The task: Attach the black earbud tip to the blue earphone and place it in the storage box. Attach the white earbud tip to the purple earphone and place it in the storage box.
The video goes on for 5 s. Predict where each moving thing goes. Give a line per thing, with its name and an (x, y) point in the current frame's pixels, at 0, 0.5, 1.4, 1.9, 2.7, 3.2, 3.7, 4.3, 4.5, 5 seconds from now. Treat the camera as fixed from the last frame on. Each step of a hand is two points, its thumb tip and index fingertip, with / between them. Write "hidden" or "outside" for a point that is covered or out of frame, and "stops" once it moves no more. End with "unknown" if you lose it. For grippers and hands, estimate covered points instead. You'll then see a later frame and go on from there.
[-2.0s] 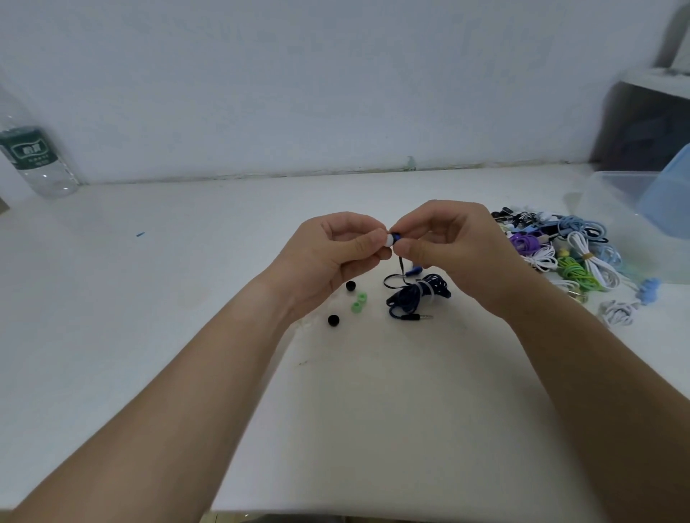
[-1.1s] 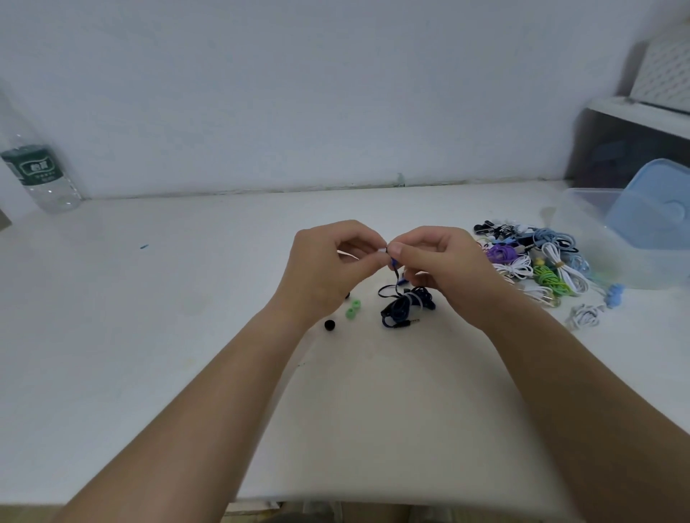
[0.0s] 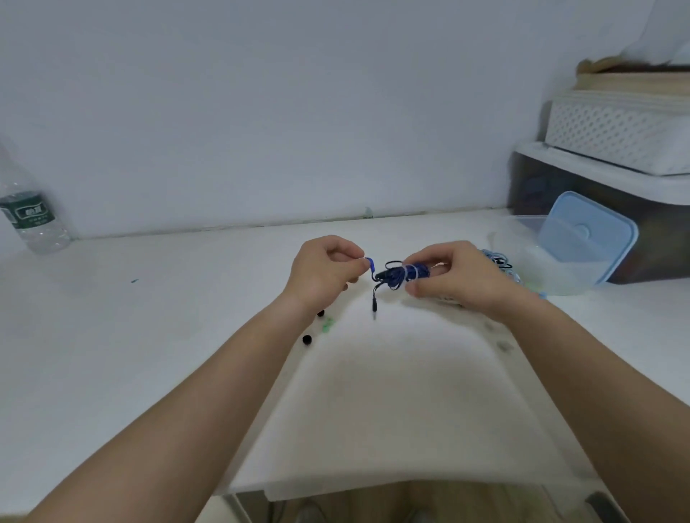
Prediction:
dark blue earphones: (399, 275) (549, 187) (544, 229) (542, 249) stops
purple earphones: (454, 272) (454, 272) (454, 272) (446, 274) (420, 240) (398, 297) (404, 313) (393, 300) (386, 290) (381, 297)
left hand: (366, 262)/(361, 259) (526, 204)/(524, 210) (447, 249)/(462, 251) (436, 284)/(441, 272) (406, 241)/(421, 244) (365, 288)/(371, 283) (387, 296)/(390, 289) (391, 314)/(384, 307) (337, 273)/(341, 271) (313, 277)/(328, 282)
right hand: (407, 290)/(403, 272) (552, 201)/(560, 190) (522, 238)/(508, 235) (457, 276)/(443, 264) (432, 231)/(416, 238) (398, 285)/(401, 298) (385, 299)/(383, 289) (386, 270)/(383, 269) (370, 262)/(364, 263) (354, 269)/(346, 271)

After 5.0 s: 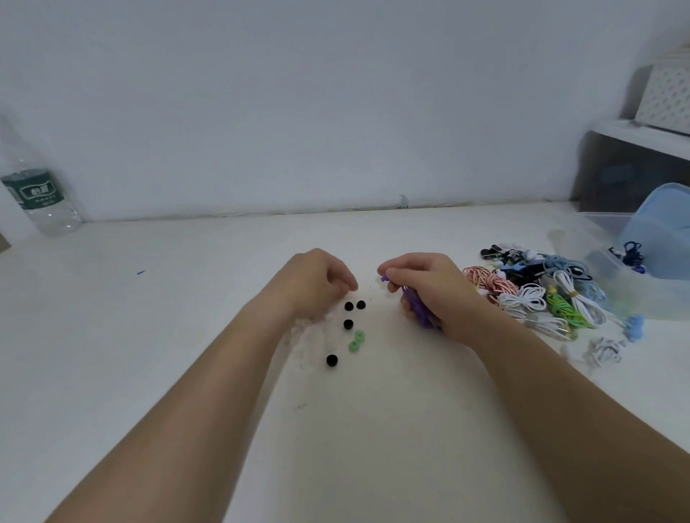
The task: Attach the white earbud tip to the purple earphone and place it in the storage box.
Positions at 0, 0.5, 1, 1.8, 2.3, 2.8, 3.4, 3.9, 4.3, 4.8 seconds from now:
purple earphones: (418, 306) (414, 309) (413, 310) (404, 311) (402, 310) (403, 311) stops
white earbud tip: hidden hidden (328, 296) (363, 276) (364, 273) (367, 274) (373, 279) stops
left hand: (339, 280)/(357, 287) (324, 306)/(335, 305) (321, 295)/(332, 296) (366, 285)/(361, 272) (361, 281)/(363, 269) (366, 282)/(364, 270) (367, 286)/(368, 276) (374, 289)/(373, 279) (374, 284)/(374, 276) (374, 283)/(375, 275)
right hand: (389, 273)/(379, 275) (386, 276)/(376, 278) (387, 277)/(377, 278) (374, 273)/(371, 273) (379, 270)/(376, 267) stops

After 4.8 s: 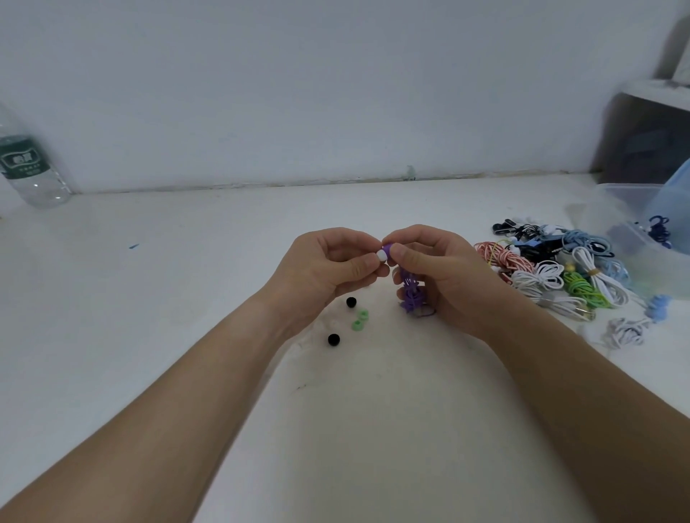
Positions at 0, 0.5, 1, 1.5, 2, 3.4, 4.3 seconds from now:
purple earphones: (413, 294) (413, 294) (413, 292) (406, 289) (391, 277) (452, 300) (415, 307)
white earbud tip: (382, 256) (383, 253) (383, 250) hidden hidden hidden (419, 343)
left hand: (381, 259)/(382, 250) (381, 258)/(383, 249) (382, 254)/(385, 244) (378, 241)/(392, 229) (366, 231)/(379, 218) (428, 318)/(436, 310) (340, 309)/(338, 301)
right hand: (387, 250)/(383, 249) (391, 251)/(380, 249) (393, 250)/(384, 245) (409, 227)/(387, 263) (410, 300)/(387, 283) (418, 249)/(431, 267) (391, 269)/(375, 266)

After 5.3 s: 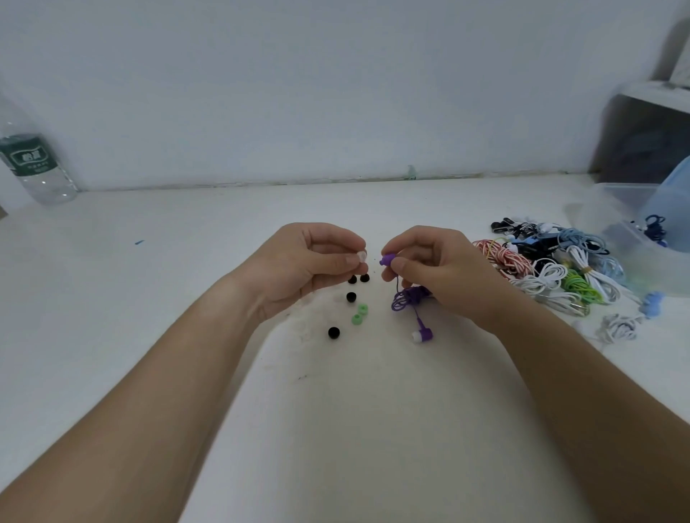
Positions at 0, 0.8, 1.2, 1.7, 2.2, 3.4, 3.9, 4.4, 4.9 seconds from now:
white earbud tip: (362, 256) (376, 259) (380, 257) (381, 260) (382, 260) (382, 249) stops
left hand: (358, 264)/(362, 247) (373, 268)/(375, 253) (373, 264)/(374, 252) (373, 267)/(377, 255) (375, 264)/(381, 253) (377, 255)/(382, 245) (378, 256)/(385, 245) (381, 256)/(383, 245) (385, 257)/(388, 249)

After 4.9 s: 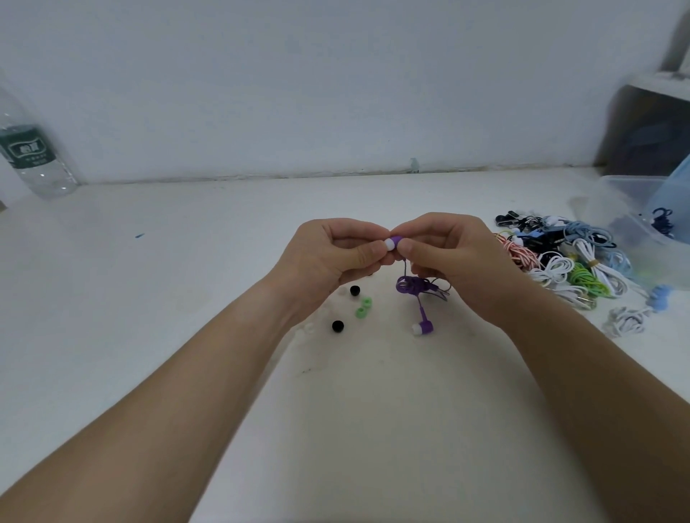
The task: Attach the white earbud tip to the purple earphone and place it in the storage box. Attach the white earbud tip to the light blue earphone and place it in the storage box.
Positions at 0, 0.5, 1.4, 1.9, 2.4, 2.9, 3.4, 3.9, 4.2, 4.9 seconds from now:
purple earphones: (418, 285) (427, 283) (464, 188) outside (672, 236) stops
light blue earphones: (537, 233) (537, 233) hidden hidden hidden (567, 211) (522, 201) (477, 188) (490, 184) (453, 273)
white earbud tip: (389, 245) (405, 236) (467, 166) outside hidden hidden hidden hidden hidden hidden
left hand: (390, 249)/(393, 241) (411, 256)/(402, 246) (444, 207)/(447, 188) (616, 195)/(646, 183) (581, 230)/(610, 220) (575, 193)/(586, 176) (515, 185)/(532, 169) (461, 179)/(466, 170) (468, 169)/(477, 162) (434, 261)/(442, 250)
right hand: (399, 245)/(391, 237) (415, 241)/(404, 240) (476, 168)/(455, 182) outside (677, 196)/(648, 189) (582, 226)/(578, 193) (533, 246)/(541, 239) (572, 209)/(566, 213) (539, 204)/(511, 162) (487, 240)/(491, 235)

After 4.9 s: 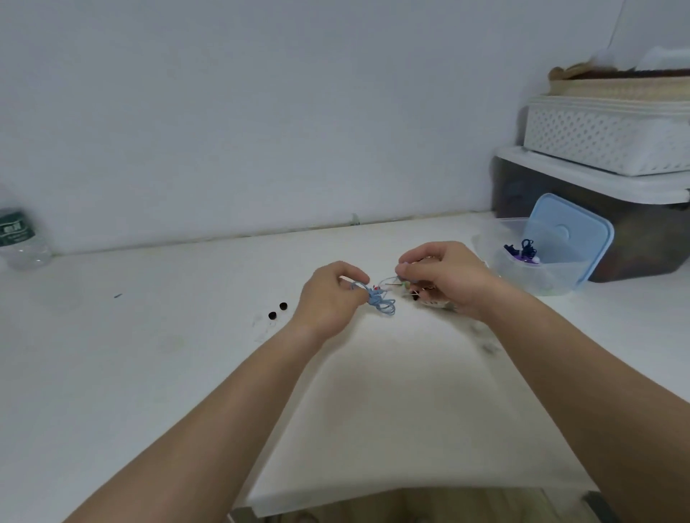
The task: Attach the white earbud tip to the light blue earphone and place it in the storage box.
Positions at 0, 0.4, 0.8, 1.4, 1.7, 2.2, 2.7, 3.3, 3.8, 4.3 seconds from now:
light blue earphones: (378, 299) (383, 312) (378, 314) (360, 318) (360, 316) (359, 318) stops
left hand: (361, 291)/(366, 282) (358, 288)/(363, 284) (276, 287)/(287, 283) (296, 305)/(300, 302) (293, 303)/(296, 304) (318, 284)/(323, 279) (324, 288)/(326, 281) (326, 291)/(329, 281) stops
right hand: (395, 272)/(399, 268) (380, 273)/(383, 275) (353, 283)/(345, 285) (339, 278)/(337, 272) (342, 281)/(347, 278) (340, 290)/(339, 282) (344, 285)/(340, 276) (344, 286)/(340, 277) stops

